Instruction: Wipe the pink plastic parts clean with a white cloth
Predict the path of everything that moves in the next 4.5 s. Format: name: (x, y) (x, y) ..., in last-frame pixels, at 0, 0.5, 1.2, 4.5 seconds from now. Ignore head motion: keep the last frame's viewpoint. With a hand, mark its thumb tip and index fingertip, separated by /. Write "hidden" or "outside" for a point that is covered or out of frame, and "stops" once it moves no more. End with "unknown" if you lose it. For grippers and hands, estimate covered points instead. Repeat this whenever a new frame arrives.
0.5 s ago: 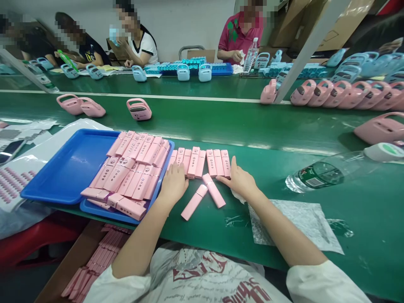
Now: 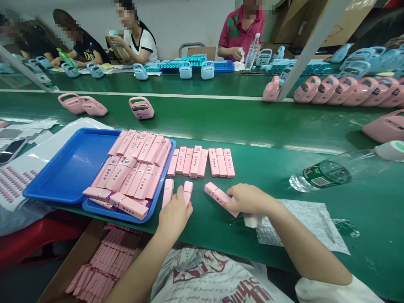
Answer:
white cloth: (252, 220) (249, 191) (248, 193) outside
pink toy speaker with handle: (141, 108) (141, 108) (141, 108) (197, 176)
pink rectangular plastic part: (221, 198) (236, 163) (231, 166) (231, 165)
pink rectangular plastic part: (187, 194) (176, 193) (172, 196) (172, 196)
left hand: (188, 202)/(181, 190) (176, 197)/(172, 189) (198, 174)/(191, 163) (192, 163)/(181, 166)
right hand: (227, 204)/(234, 209) (234, 169)/(238, 167) (229, 174)/(231, 171) outside

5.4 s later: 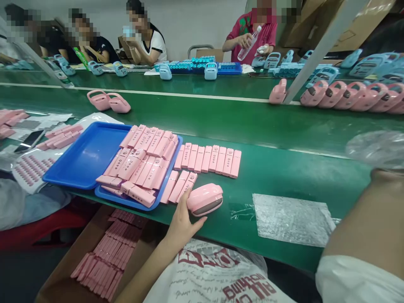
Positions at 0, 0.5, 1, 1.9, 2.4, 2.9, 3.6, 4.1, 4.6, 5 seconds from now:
white cloth: hidden hidden (392, 124) (320, 124) (355, 126) (228, 142) (248, 145) (258, 141) (279, 146) (291, 142)
pink toy speaker with handle: (205, 200) (221, 206) (218, 187) (232, 158) (232, 162) (226, 158) (217, 153) (238, 171) (237, 166) (240, 168)
clear bottle with green label and white top: hidden hidden (322, 146) (305, 152) stops
left hand: (201, 215)/(190, 188) (211, 220)/(213, 194) (220, 201)/(210, 175) (236, 175)/(229, 149) (238, 181)/(221, 154) unknown

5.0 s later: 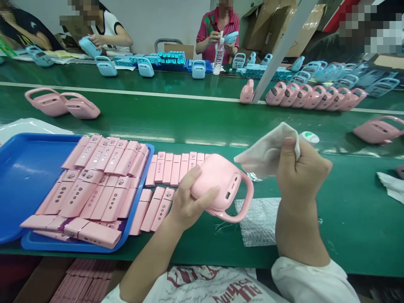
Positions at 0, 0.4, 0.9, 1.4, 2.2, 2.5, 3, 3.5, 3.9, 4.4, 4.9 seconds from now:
white cloth: (268, 151) (218, 166) (208, 169) (200, 173) (225, 155) (227, 158) (210, 165) (201, 177) (211, 166) (232, 134) (206, 109)
pink toy speaker with handle: (220, 185) (222, 199) (196, 170) (193, 156) (200, 174) (200, 169) (193, 182) (176, 182) (209, 211) (213, 167) (197, 122)
left hand: (210, 191)/(220, 190) (215, 196)/(226, 195) (198, 180)/(193, 163) (181, 173)/(199, 172) (181, 172)/(197, 170) (187, 176)/(187, 163) (181, 174)/(183, 161) (157, 170)/(173, 162) (200, 199)/(211, 196) (187, 196)/(184, 179) (162, 228)/(164, 208)
right hand: (288, 142)/(272, 150) (222, 182)/(205, 171) unknown

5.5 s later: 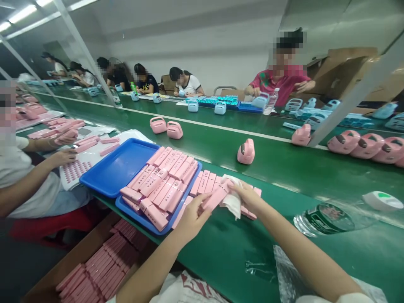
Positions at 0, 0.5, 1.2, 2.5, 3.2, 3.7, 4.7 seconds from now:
white cloth: (232, 198) (240, 164) (253, 178) (252, 188) (268, 190) (233, 205) (249, 189)
pink rectangular plastic part: (216, 198) (236, 157) (255, 160) stops
pink rectangular plastic part: (153, 214) (154, 214) (217, 189) (239, 208) (240, 199) (232, 182) (236, 216)
left hand: (211, 207)/(213, 194) (164, 216)/(141, 205) (227, 205)/(223, 189) (240, 196)/(244, 196) (238, 193)/(240, 192) (230, 187)/(240, 195) (243, 197)/(248, 206)
right hand: (227, 185)/(224, 185) (237, 161)/(239, 157) (262, 177)/(251, 169) (249, 206)/(240, 193) (278, 181)/(268, 179) (240, 213)/(227, 201) (248, 201)/(237, 194)

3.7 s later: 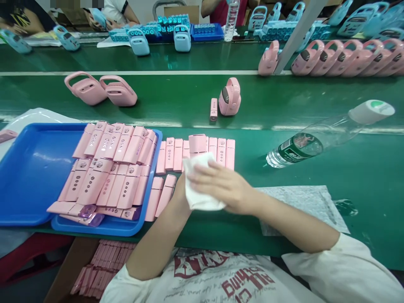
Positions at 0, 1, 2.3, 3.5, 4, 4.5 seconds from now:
white cloth: (202, 181) (218, 152) (236, 159) (240, 139) (241, 137) (220, 149)
pink rectangular plastic part: (198, 147) (211, 184) (173, 191) stops
pink rectangular plastic part: (94, 181) (94, 181) (115, 158) (208, 165) (210, 176) (210, 176)
left hand: (195, 156)/(209, 161) (213, 164)/(222, 169) (123, 172)/(110, 170) (205, 157)/(221, 161) (216, 164)/(225, 186) (211, 159)/(223, 172)
right hand: (212, 188)/(194, 179) (219, 169)/(205, 162) (246, 134)/(238, 149) (245, 143)/(229, 135) (256, 126)/(237, 125) (223, 165)/(208, 157)

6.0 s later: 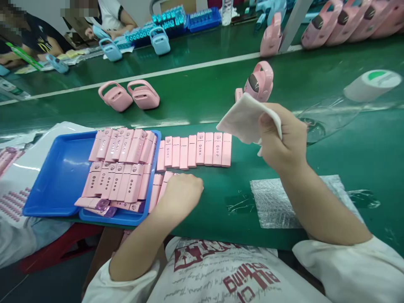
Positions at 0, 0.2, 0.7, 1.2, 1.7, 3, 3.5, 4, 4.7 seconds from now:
white cloth: (246, 120) (259, 113) (247, 122) (253, 119) (245, 126) (258, 127) (207, 171) (201, 167) (203, 149)
pink rectangular plastic part: hidden (201, 167) (206, 155) hidden hidden (204, 152) (202, 132) (200, 138) (188, 180)
left hand: (209, 185)/(192, 196) (201, 168)/(203, 158) (214, 165)/(203, 146) (189, 192)/(186, 202) (192, 190)/(187, 203) (194, 150)/(209, 154) (200, 157)/(211, 165) (193, 147)/(212, 155) (185, 191)/(186, 176)
right hand: (267, 111)/(245, 116) (287, 92)/(266, 99) (271, 103)/(250, 105) (268, 113)/(250, 121) (254, 116)/(241, 128) (294, 101)/(273, 106) (212, 193)/(189, 179) (212, 186)/(189, 175) (200, 130)/(207, 144)

